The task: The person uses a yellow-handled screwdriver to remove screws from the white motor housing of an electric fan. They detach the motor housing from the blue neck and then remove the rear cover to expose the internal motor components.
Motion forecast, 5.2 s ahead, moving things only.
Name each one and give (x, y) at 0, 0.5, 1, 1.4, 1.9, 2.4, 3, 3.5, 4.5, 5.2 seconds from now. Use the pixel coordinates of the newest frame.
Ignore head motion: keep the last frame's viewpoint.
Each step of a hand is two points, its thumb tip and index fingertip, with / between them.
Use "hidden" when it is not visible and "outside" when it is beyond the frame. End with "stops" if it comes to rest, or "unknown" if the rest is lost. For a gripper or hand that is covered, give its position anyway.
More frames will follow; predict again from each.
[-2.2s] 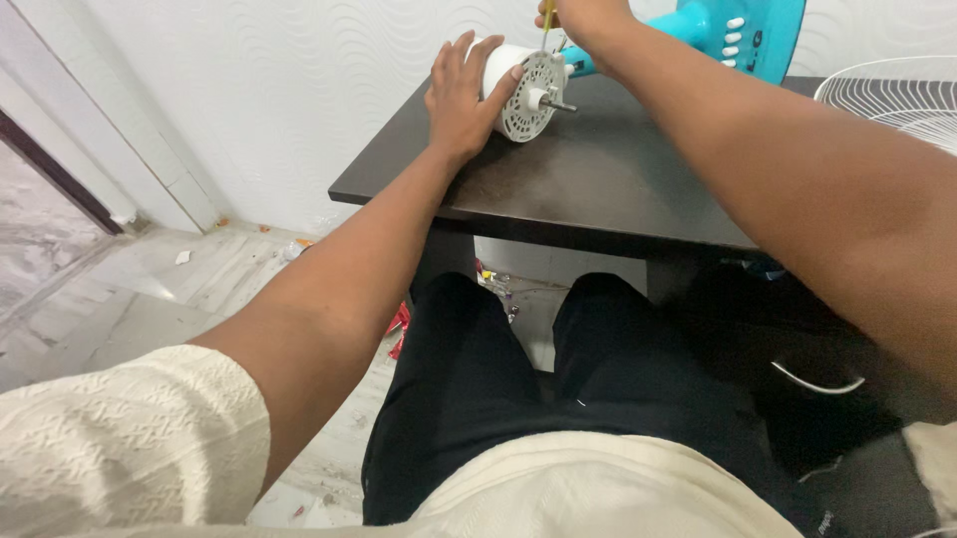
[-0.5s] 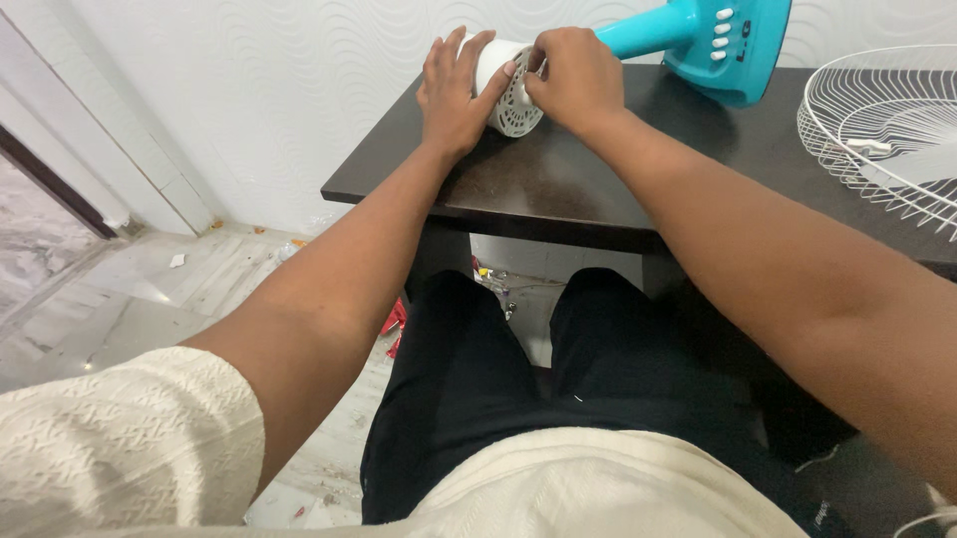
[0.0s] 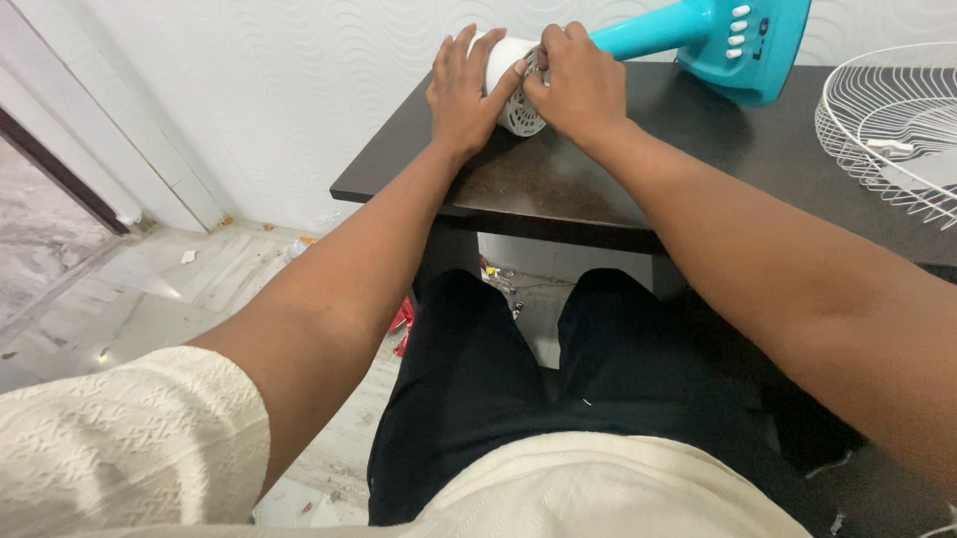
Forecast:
yellow-handled screwdriver: hidden hidden (718, 117) (727, 129) (729, 131) (727, 164) (735, 170) (713, 135) (706, 120) (705, 118)
small metal screw: hidden hidden hidden (682, 117) (691, 115) (705, 92) (712, 75) (729, 62) (865, 121) (849, 137)
left hand: (522, 74)/(498, 33) (527, 70)/(498, 24) (680, 119)/(688, 97) (685, 119)/(679, 108) (687, 115)/(676, 123) (717, 169)/(693, 174) (715, 168)/(706, 175) (711, 163)/(699, 174) (688, 157)/(670, 165) (690, 154)/(674, 163)
right hand: (533, 71)/(550, 63) (572, 51)/(589, 56) (693, 112)/(693, 121) (686, 128)/(690, 117) (696, 124)/(705, 115) (716, 97)/(710, 91) (718, 79)/(722, 75) (734, 61)/(746, 65) (876, 116)/(877, 106) (856, 131)/(853, 123)

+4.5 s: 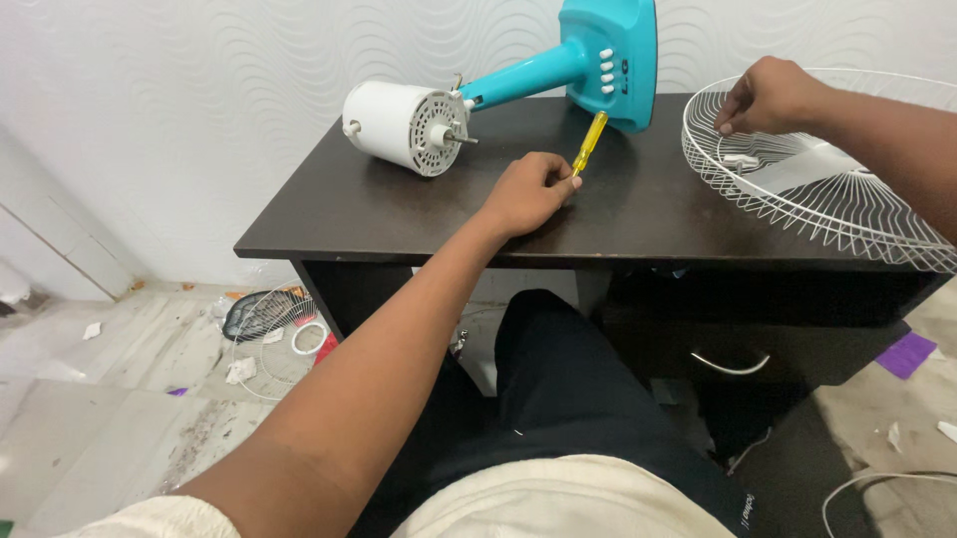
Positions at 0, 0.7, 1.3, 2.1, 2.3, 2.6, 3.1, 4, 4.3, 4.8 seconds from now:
yellow-handled screwdriver: (588, 148) (586, 146) (585, 141) (484, 135) (483, 141) (477, 142) (478, 142) (479, 133) stops
left hand: (578, 182)/(564, 189) (579, 179)/(567, 187) (572, 172)/(559, 173) (428, 118)/(383, 80) stops
right hand: (726, 133)/(726, 125) (714, 146)/(712, 139) (693, 73)/(672, 52) (494, 135)/(495, 148) (490, 135)/(486, 153) (483, 133)/(480, 153) (483, 136)/(485, 149) (485, 134)/(487, 127) (486, 120)/(500, 136) (487, 143)/(484, 127)

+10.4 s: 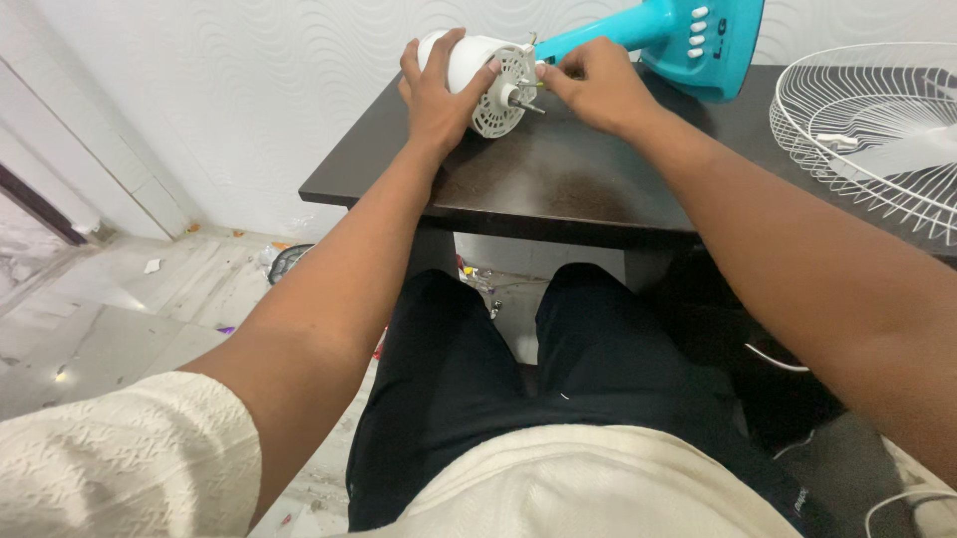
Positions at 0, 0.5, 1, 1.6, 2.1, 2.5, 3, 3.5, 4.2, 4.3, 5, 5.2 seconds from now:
yellow-handled screwdriver: (541, 84) (541, 84) (558, 83) (543, 83) (539, 83) (539, 83) (559, 81) (557, 79) (555, 63) (556, 61) (543, 100) (542, 97)
right hand: (547, 79)/(560, 79) (545, 83)/(559, 83) (546, 87)/(552, 74) (544, 79)/(559, 77) (541, 82)/(552, 78) (544, 83)/(555, 79) (552, 92)/(558, 76) (548, 90)/(549, 71) (563, 66)/(565, 58) (559, 69)/(562, 64) (549, 96)/(550, 109) (548, 96)/(551, 108)

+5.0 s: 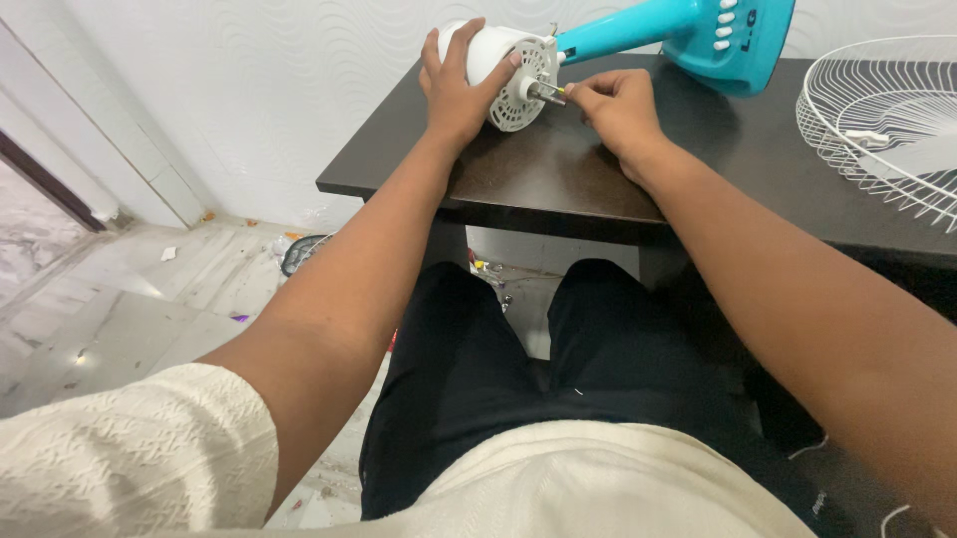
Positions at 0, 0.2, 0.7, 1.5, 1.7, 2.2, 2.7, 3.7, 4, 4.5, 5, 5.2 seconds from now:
yellow-handled screwdriver: (561, 90) (560, 87) (566, 85) (581, 89) (564, 89) (566, 88) (562, 84) (586, 58) (587, 51) (584, 51) (571, 43) (575, 49)
right hand: (567, 86)/(568, 99) (565, 86)/(568, 98) (575, 75)/(576, 79) (563, 90)/(569, 80) (570, 77)/(574, 99) (573, 79)/(574, 99) (565, 87)/(569, 86) (572, 75)/(573, 53) (575, 68)/(576, 48) (569, 68)/(570, 46) (565, 52)/(558, 48) (568, 57)/(562, 51)

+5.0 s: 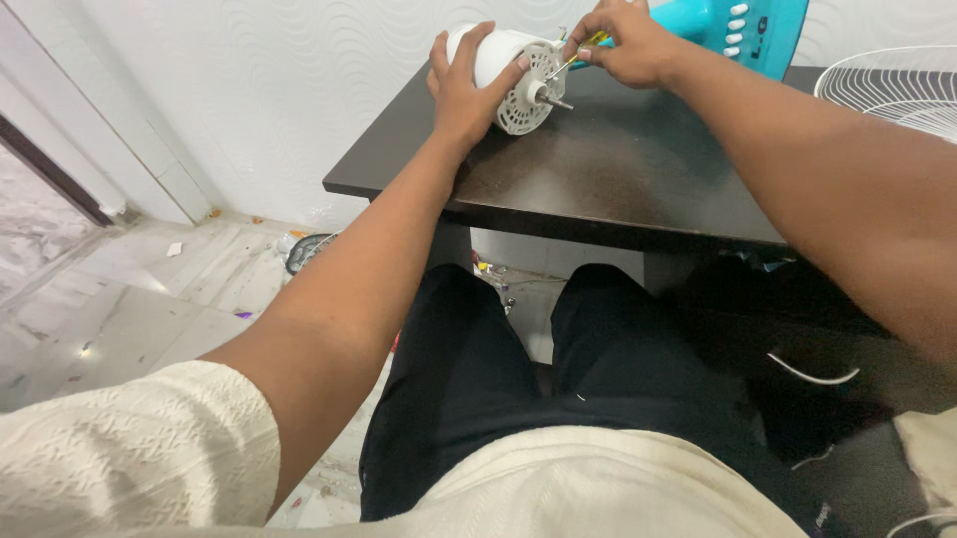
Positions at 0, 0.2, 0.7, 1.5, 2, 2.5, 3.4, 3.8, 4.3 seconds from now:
yellow-handled screwdriver: (585, 49) (589, 55) (596, 97) (587, 94) (592, 95) (599, 83) (583, 77) (598, 68) (562, 70)
right hand: (578, 58)/(572, 54) (581, 63)/(576, 57) (608, 96)/(599, 98) (604, 86)/(593, 92) (596, 94)/(591, 89) (596, 80)/(598, 74) (589, 64)/(596, 73) (599, 68)/(593, 57) (551, 90)/(559, 68)

